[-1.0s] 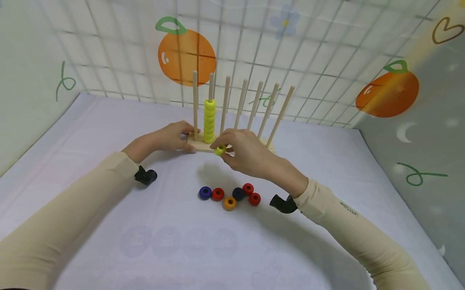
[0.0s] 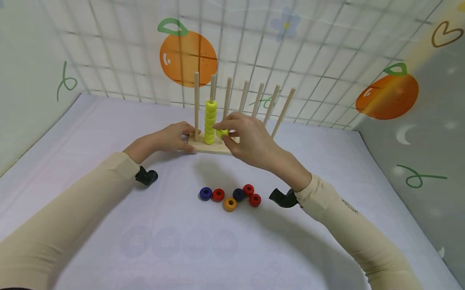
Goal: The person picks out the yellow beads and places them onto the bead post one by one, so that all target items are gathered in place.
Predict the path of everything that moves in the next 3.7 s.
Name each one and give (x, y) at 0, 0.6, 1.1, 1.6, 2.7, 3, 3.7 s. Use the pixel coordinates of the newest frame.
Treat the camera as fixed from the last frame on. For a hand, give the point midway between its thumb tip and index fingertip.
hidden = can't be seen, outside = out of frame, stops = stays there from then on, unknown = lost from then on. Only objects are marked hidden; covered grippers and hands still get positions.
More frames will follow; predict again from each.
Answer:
yellow bead: (222, 133) (217, 116) (217, 102) (219, 91) (214, 73) (213, 73) (212, 97)
right hand: (218, 133) (212, 117) (212, 102) (214, 91) (210, 71) (209, 72) (212, 77)

